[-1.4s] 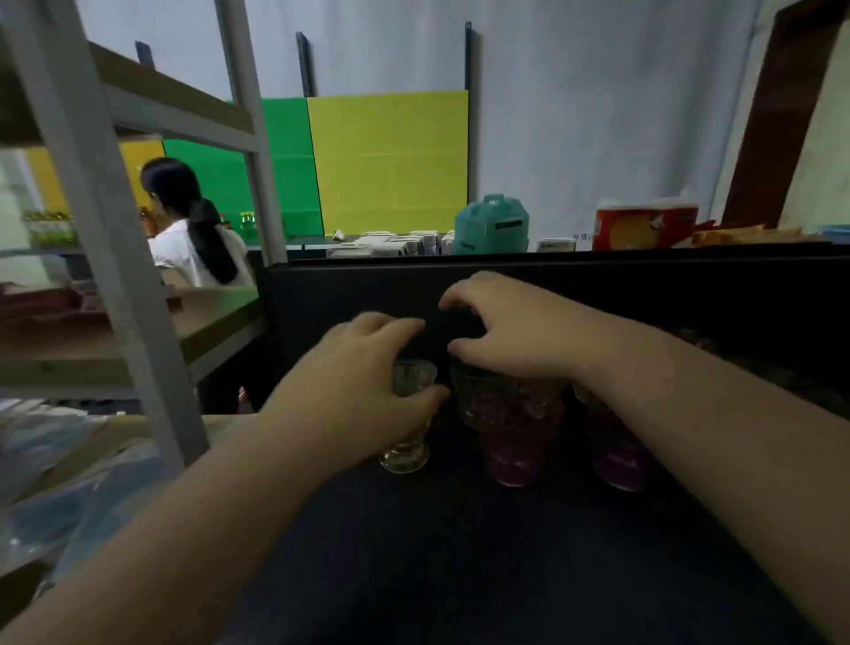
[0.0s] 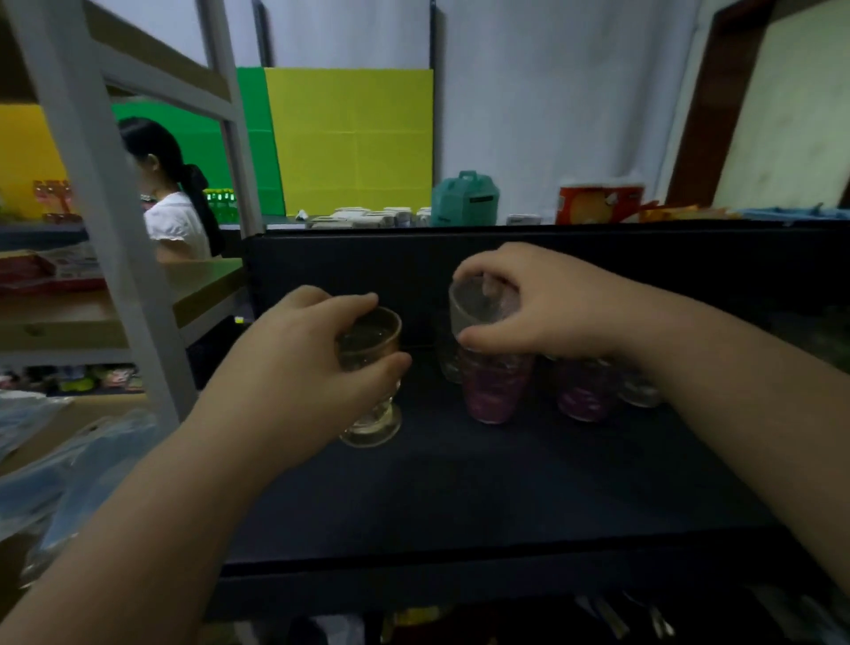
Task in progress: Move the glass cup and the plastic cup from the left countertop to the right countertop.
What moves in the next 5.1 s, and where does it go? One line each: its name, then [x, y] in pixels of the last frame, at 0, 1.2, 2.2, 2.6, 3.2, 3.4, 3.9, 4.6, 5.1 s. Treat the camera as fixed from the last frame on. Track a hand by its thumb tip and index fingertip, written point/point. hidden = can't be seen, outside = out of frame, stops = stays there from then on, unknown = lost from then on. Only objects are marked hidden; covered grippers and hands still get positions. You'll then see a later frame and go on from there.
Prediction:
amber glass mug with handle: [371, 376] outside outside outside stops
small ribbed clear cup: [483, 309] outside outside outside outside outside outside outside hidden
left hand: [406, 360]/[381, 285] outside outside outside outside outside outside outside outside
right hand: [456, 338]/[448, 289] outside outside outside outside outside outside outside outside

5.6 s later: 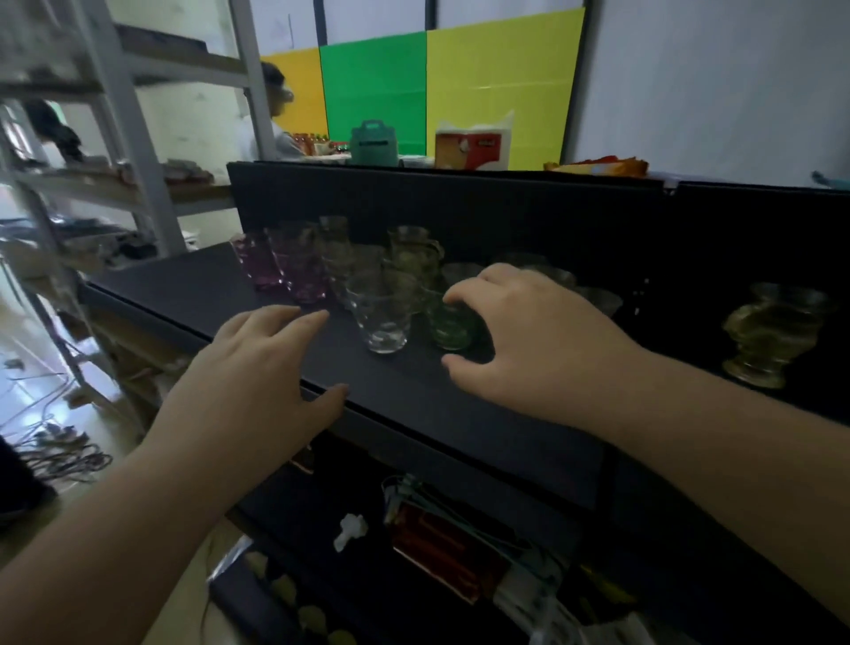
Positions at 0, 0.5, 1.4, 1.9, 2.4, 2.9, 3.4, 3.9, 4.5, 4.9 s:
purple tumbler: [258, 261] [258, 261] [257, 252] [219, 247] [210, 248] [205, 245] [397, 337] [776, 428] outside outside
clear tumbler: hidden [287, 233] [287, 233] [284, 245] [261, 217] [271, 199] [545, 382] outside hidden hidden
left hand: [350, 391]/[324, 306] [272, 274]/[263, 222] [254, 259]/[271, 219] [218, 251]/[232, 215] [211, 252]/[225, 218] [204, 250]/[233, 205] [402, 384]/[445, 291] [827, 500]/outside outside outside
right hand: [437, 351]/[439, 290] [331, 257]/[342, 222] [268, 219]/[286, 200] [265, 248]/[273, 214] [236, 217]/[249, 182] [224, 191]/[269, 144] [461, 389]/[545, 280] outside unknown

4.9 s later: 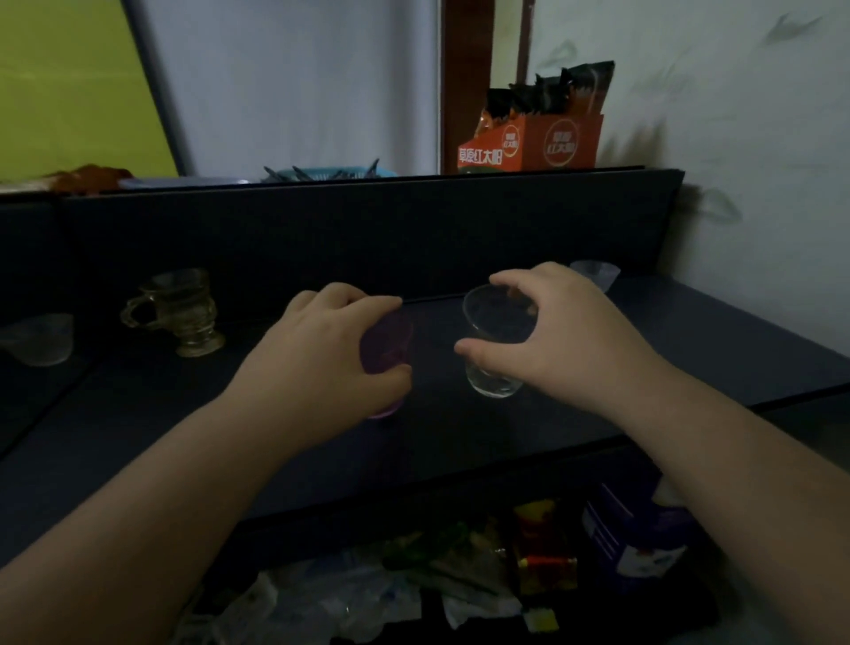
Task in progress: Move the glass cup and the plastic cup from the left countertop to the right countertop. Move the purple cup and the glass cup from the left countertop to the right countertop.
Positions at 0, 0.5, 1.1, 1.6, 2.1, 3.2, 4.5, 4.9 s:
purple tumbler: [386, 356] [393, 292] [398, 282] [390, 277] stops
clear tumbler: [498, 339] [456, 288] [441, 282] [445, 276] stops
left hand: [413, 368]/[403, 287] [410, 292]/[399, 239] [415, 285]/[398, 244] [407, 307]/[360, 251] [273, 413]/[194, 348] outside outside outside
right hand: [455, 346]/[486, 272] [428, 292]/[449, 250] [422, 281]/[442, 242] [470, 303]/[469, 254] [380, 363]/[359, 298] outside outside outside

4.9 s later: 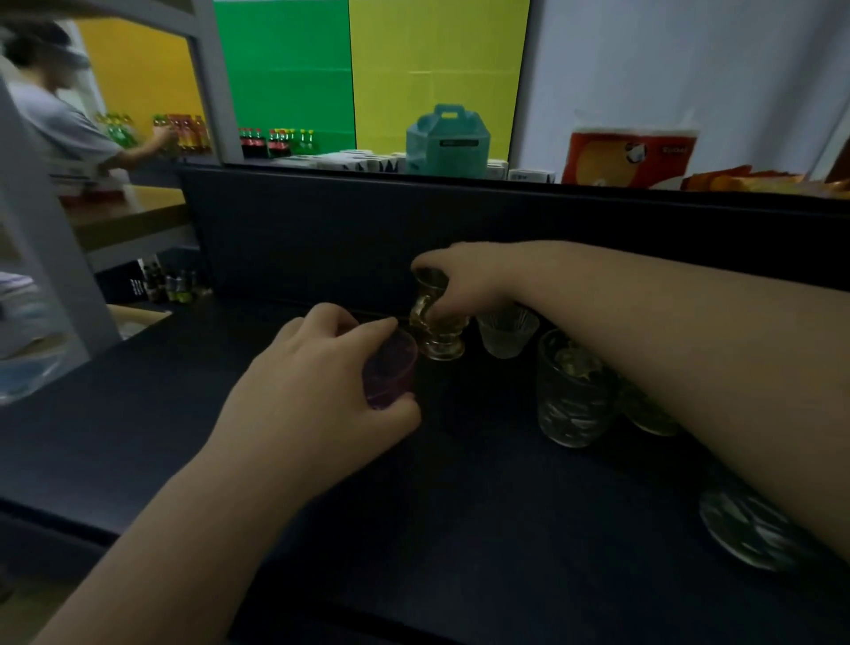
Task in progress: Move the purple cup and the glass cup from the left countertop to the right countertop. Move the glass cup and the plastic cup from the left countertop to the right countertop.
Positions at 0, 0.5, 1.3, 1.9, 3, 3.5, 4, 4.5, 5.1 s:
purple tumbler: [389, 370] [392, 375] outside outside outside outside outside stops
amber glass mug with handle: [441, 317] [449, 290] outside hidden outside stops
right hand: [423, 313]/[411, 254] [419, 286]/[421, 217] unknown

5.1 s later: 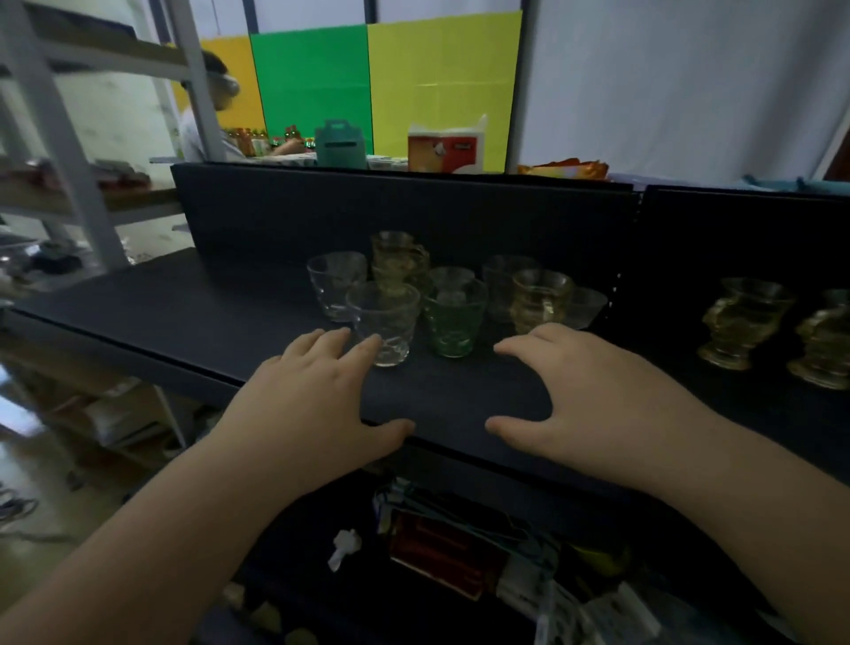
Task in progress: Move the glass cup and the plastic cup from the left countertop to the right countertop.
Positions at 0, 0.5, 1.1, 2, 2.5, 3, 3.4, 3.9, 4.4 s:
clear tumbler: [337, 285] [337, 285] [328, 278] [252, 273] [260, 243] [504, 315] outside outside outside
small ribbed clear cup: hidden [333, 242] [325, 251] [317, 260] [342, 197] [696, 315] outside outside outside
left hand: [420, 415]/[387, 316] [330, 279]/[307, 245] [335, 279]/[347, 242] [251, 271]/[270, 234] [256, 231]/[286, 195] [535, 323]/[561, 237] outside outside outside
right hand: [476, 416]/[478, 331] [391, 269]/[405, 236] [341, 243]/[363, 217] [314, 278]/[314, 253] [316, 207]/[342, 163] [634, 336]/[659, 256] outside outside outside

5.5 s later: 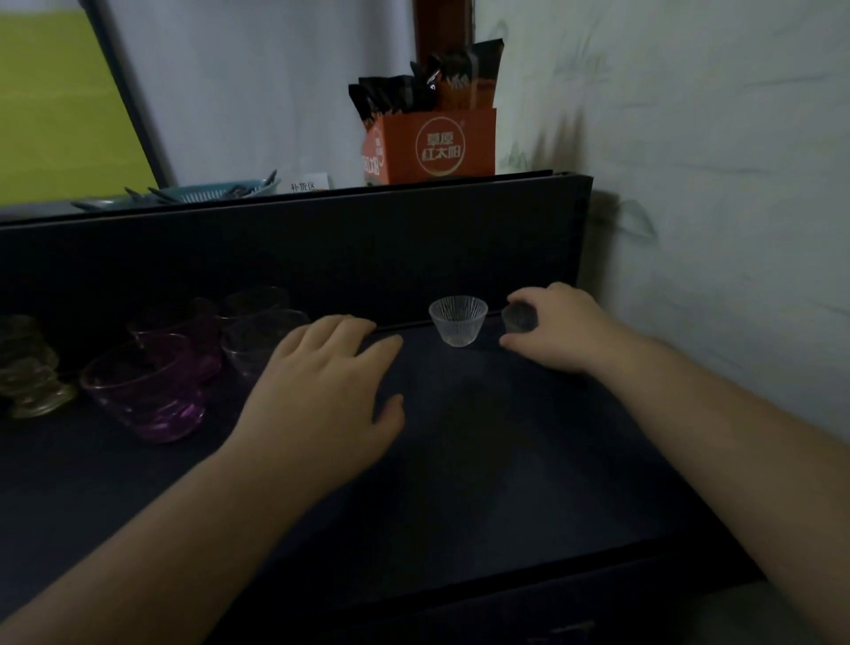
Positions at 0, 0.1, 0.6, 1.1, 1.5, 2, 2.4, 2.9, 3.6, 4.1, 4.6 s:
left hand: [398, 402]/[387, 348] [406, 403]/[396, 346] [412, 414]/[401, 340] [167, 513]/[154, 412] outside outside outside outside outside outside outside
right hand: [496, 338]/[508, 292] [495, 329]/[507, 286] [491, 404]/[499, 333] [242, 524]/[258, 418] outside outside outside outside outside outside outside

